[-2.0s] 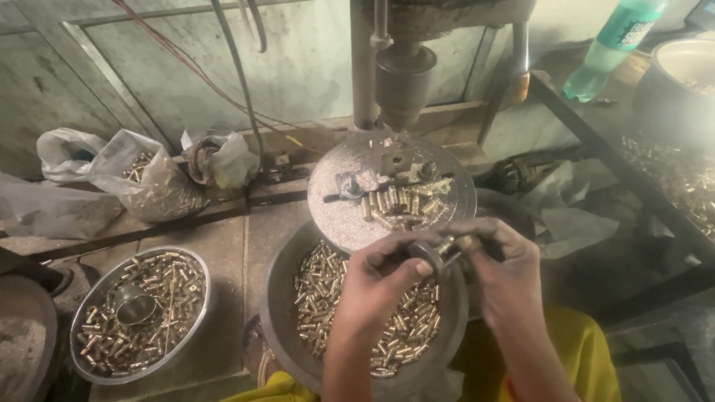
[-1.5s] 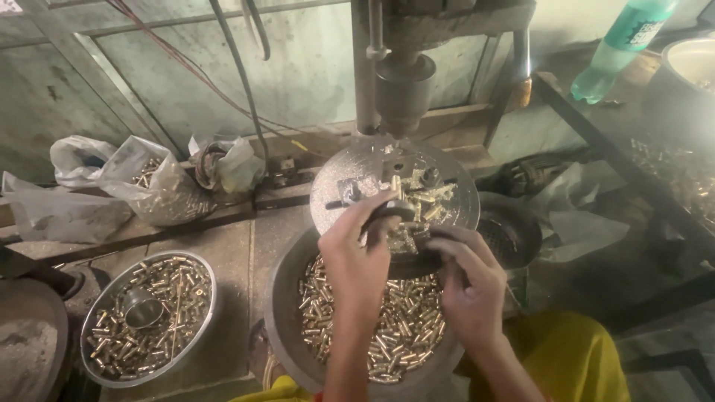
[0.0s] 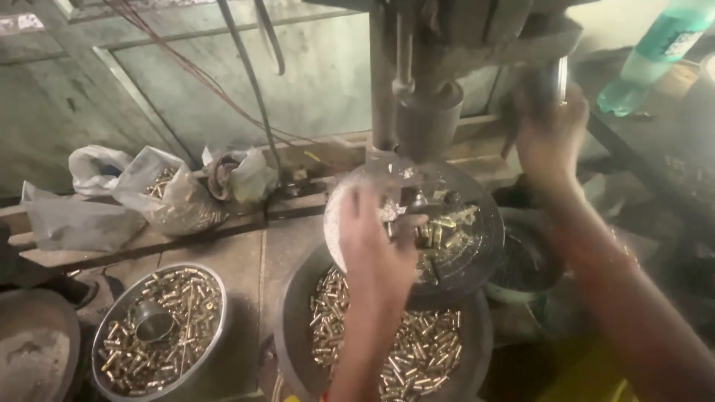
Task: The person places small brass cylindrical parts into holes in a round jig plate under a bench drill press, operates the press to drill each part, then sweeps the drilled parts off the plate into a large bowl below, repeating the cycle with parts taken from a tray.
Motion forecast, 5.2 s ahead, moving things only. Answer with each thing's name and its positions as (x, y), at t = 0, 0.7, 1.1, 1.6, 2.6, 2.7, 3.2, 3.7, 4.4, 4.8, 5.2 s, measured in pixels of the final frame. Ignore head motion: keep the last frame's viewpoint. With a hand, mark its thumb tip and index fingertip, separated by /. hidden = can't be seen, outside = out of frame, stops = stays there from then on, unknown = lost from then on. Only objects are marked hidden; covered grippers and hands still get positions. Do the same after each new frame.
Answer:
round metal part holder: (416, 211) (416, 219) (378, 224) (432, 244) (411, 206) (409, 214) (408, 209) (412, 225) (386, 232) (416, 236) (399, 223)
drill press feed lever with wooden grip: (559, 112) (538, 120) (538, 120) (538, 120) (539, 81) (538, 86) (535, 107) (541, 117) stops
small brass cylinder: hidden hidden hidden hidden hidden hidden hidden hidden (496, 212) (450, 229) (406, 200)
left hand: (410, 210)/(391, 182) (425, 225)/(421, 202) (385, 234)/(380, 209) (437, 247)/(445, 225) (413, 209)/(371, 146) (411, 222)/(382, 159) (404, 213)/(382, 172) (412, 234)/(414, 204) (389, 242)/(392, 217) (417, 237)/(430, 221) (395, 230)/(396, 201)
right hand: (515, 86)/(510, 98) (487, 253)/(484, 236) (501, 233)/(500, 226) (468, 236)/(471, 222) (509, 63)/(531, 24) (518, 68)/(517, 54) (501, 75)/(503, 91) (499, 254)/(506, 255) (511, 220)/(505, 210) (461, 236)/(458, 220) (455, 229)/(446, 203)

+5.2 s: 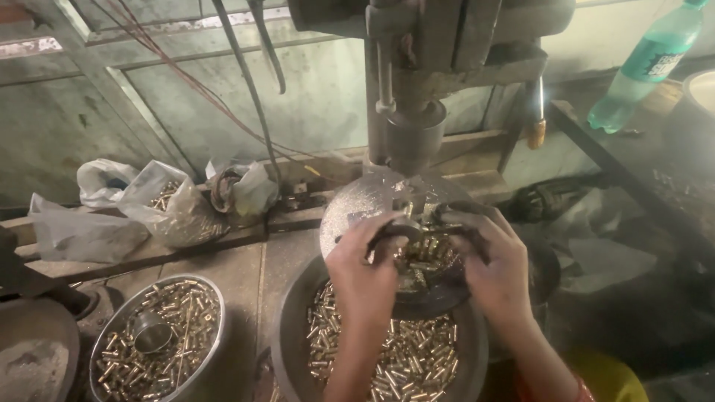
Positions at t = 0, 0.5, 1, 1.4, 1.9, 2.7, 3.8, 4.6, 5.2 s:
round metal part holder: (400, 232) (413, 221) (414, 225) (415, 217) (417, 229) (429, 257) (418, 226) (412, 232) (408, 224)
small brass cylinder: hidden hidden hidden hidden hidden (452, 246) (424, 210) hidden hidden
left hand: (396, 238)/(397, 211) (412, 225)/(376, 165) (408, 231)/(382, 177) (408, 232)/(411, 198) (414, 241)/(419, 210) (433, 265)/(441, 239) (407, 239)/(415, 215) (409, 239)/(382, 179) (407, 232)/(407, 203)
right hand: (455, 238)/(445, 213) (534, 163)/(602, 118) (501, 71)/(503, 55) (481, 228)/(469, 229) (503, 277)/(498, 258) (460, 241)/(461, 228) (459, 231)/(454, 219) (495, 80)/(506, 65) (458, 273)/(457, 270)

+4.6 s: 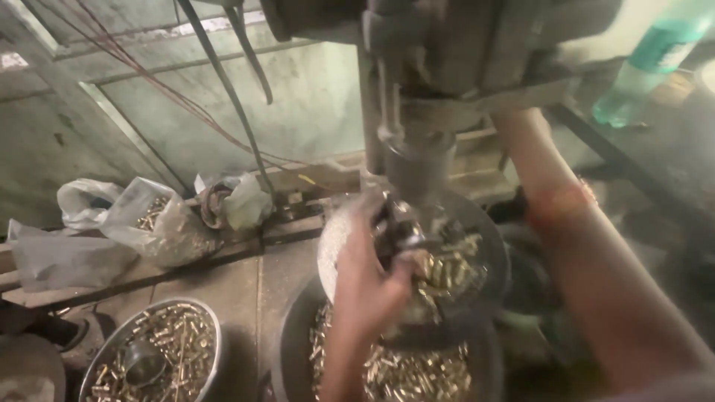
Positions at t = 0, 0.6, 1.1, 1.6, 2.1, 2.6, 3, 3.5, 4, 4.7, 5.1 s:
round metal part holder: (416, 243) (410, 234) (388, 249) (398, 256) (423, 268) (422, 239) (413, 237) (403, 227) (404, 234) (408, 239) (378, 252)
drill press feed lever with wooden grip: (537, 136) (537, 136) (537, 136) (537, 136) (537, 136) (537, 136) (537, 136) (535, 88) (532, 109) (528, 138) (528, 138)
small brass cylinder: hidden hidden hidden (501, 232) (448, 257) (414, 216) (408, 221) hidden hidden hidden hidden
left hand: (413, 251)/(381, 190) (410, 242)/(408, 213) (399, 260)/(398, 237) (407, 266)/(406, 239) (426, 276)/(429, 250) (412, 264)/(422, 232) (405, 261)/(407, 233) (401, 233)/(360, 174) (402, 238)/(366, 185) (404, 247)/(409, 220) (389, 266)/(383, 237)
right hand: (490, 78)/(502, 62) (462, 275)/(460, 271) (480, 270)/(486, 252) (501, 244)/(496, 211) (456, 257)/(448, 244) (458, 242)/(448, 227) (463, 248)/(452, 236) (499, 81)/(506, 51) (472, 88)/(469, 85) (483, 278)/(480, 276) (514, 228)/(505, 221)

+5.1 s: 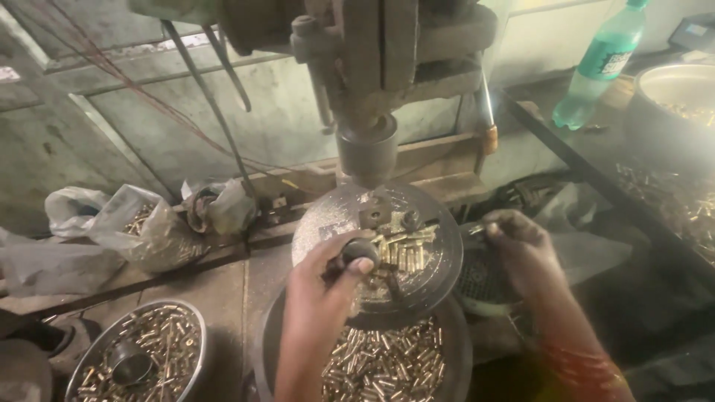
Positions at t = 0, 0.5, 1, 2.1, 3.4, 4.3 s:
round metal part holder: (359, 254) (393, 268) (390, 237) (387, 246) (381, 269) (353, 265)
small brass cylinder: (475, 230) (419, 251) (381, 220) hidden hidden hidden
left hand: (369, 266)/(363, 239) (396, 275)/(401, 244) (385, 255)/(386, 233) (389, 250)/(352, 206) (393, 275)/(395, 256) (354, 272)/(361, 250)
right hand: (489, 228)/(481, 222) (428, 242)/(418, 237) (426, 237)/(425, 216) (466, 85)/(463, 75) (446, 274)/(448, 268) (480, 237)/(470, 232)

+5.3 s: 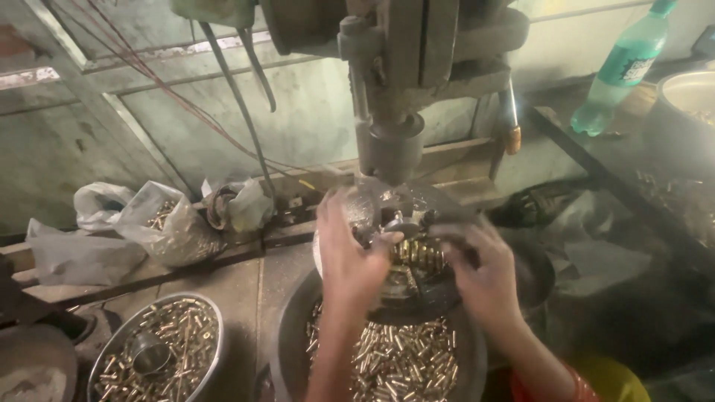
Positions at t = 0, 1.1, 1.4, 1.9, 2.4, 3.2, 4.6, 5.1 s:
round metal part holder: (400, 230) (395, 230) (402, 240) (393, 253) (421, 253) (402, 234) (413, 235) (413, 235)
small brass cylinder: hidden hidden hidden hidden (447, 246) (399, 220) hidden hidden
left hand: (389, 230)/(348, 188) (391, 241)/(390, 214) (395, 252)/(402, 221) (397, 262)/(399, 236) (420, 258)/(433, 237) (392, 236)/(367, 200) (408, 246)/(412, 216) (409, 246)/(412, 217)
right hand: (443, 247)/(435, 236) (468, 227)/(465, 225) (499, 267)/(502, 266) (495, 249)/(491, 245) (456, 251)/(454, 238) (446, 248)/(439, 232) (483, 258)/(469, 260) (473, 283)/(465, 276)

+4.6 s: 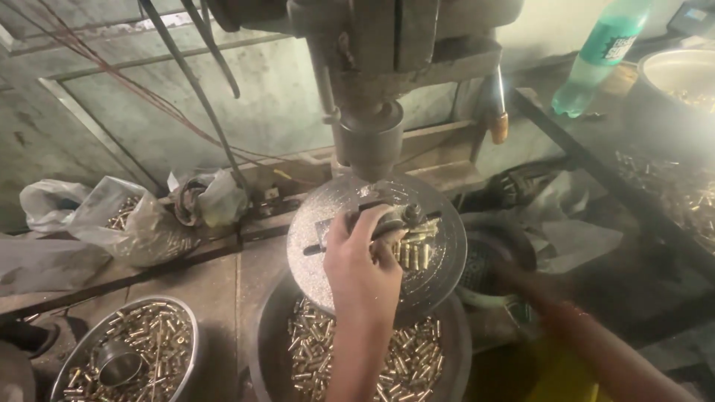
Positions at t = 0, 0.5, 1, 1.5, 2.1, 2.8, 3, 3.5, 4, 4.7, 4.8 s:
round metal part holder: (389, 228) (389, 227) (353, 250) (275, 284) (298, 275) (281, 284) (272, 288) (278, 291) hidden hidden hidden
bunch of small brass cylinders: (416, 250) (416, 250) (416, 250) (365, 266) (334, 281) (298, 280) (293, 290) (309, 299) (269, 291) hidden hidden
left hand: (385, 238)/(387, 207) (386, 239)/(388, 209) (363, 261)/(358, 239) (281, 280)/(279, 269) (306, 275)/(298, 264) (280, 280)/(281, 268) (269, 284)/(272, 276) (270, 287)/(269, 272) (279, 285)/(292, 271) (349, 337)/(341, 327) (355, 334)/(348, 323)
right hand: (460, 244)/(446, 246) (450, 268)/(443, 261) (470, 271)/(462, 251) (412, 249)/(408, 225) (372, 272)/(353, 240) (323, 292)/(307, 253) (325, 283)/(302, 254) (353, 282)/(327, 254) (273, 322)/(260, 285) (402, 374)/(395, 362) (416, 388)/(400, 372)

